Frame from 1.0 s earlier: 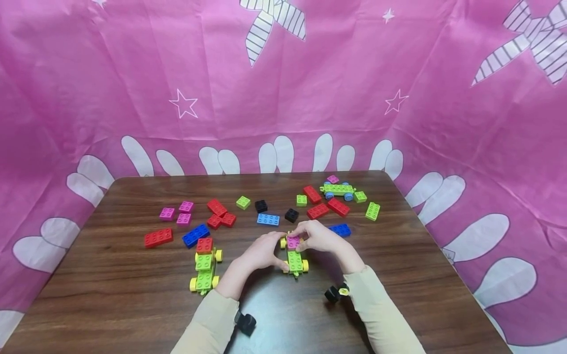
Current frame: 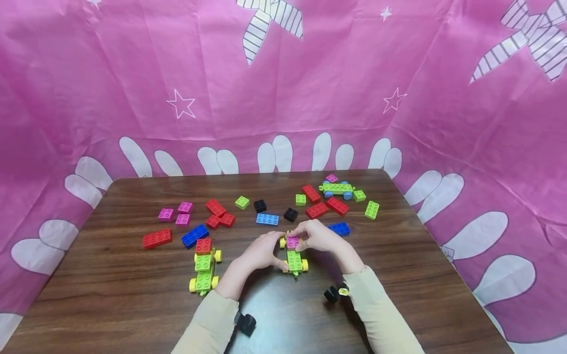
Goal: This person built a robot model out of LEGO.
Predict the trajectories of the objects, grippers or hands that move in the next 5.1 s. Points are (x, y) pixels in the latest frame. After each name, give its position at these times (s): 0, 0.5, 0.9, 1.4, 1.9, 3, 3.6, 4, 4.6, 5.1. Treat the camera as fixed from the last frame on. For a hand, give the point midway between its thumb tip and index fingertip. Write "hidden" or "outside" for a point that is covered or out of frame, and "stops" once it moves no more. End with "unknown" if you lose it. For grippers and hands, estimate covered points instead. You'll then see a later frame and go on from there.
long lime green LEGO brick: (372, 209) (372, 209) (372, 209) (372, 209) (372, 209) (371, 209) (372, 209) (372, 207) (355, 201) (322, 205)
right hand: (297, 245) (296, 245) (296, 244) (331, 217) (374, 210) (378, 209) (380, 210) (381, 207) (363, 202) (328, 205)

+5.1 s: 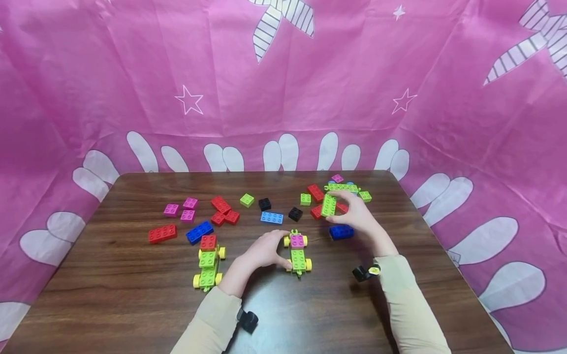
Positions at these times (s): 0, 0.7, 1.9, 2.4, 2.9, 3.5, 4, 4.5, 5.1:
long lime green LEGO brick: (329, 206) (301, 230) (298, 241) stops
right hand: (334, 206) (305, 233) (301, 245) stops

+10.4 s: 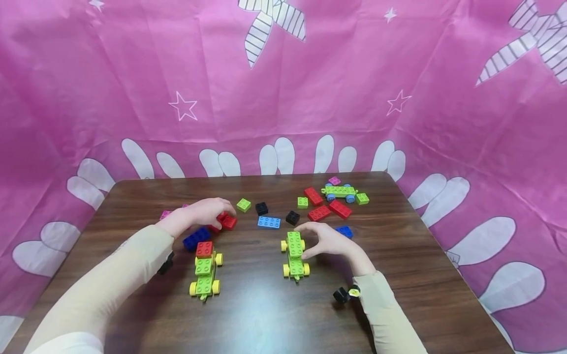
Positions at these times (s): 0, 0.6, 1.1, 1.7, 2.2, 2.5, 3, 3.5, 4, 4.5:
small square red LEGO brick: (229, 222) (228, 223) (228, 223) (230, 222) (228, 214) (230, 208) (262, 208) (287, 212) (292, 222) (292, 231)
left hand: (232, 224) (232, 227) (234, 227) (236, 226) (234, 218) (238, 212) (268, 210) (294, 214) (299, 225) (301, 233)

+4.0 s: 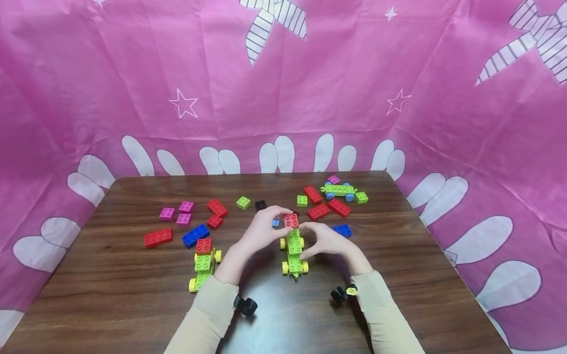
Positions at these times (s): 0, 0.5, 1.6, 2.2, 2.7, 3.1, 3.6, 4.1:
small square red LEGO brick: (291, 220) (292, 229) stops

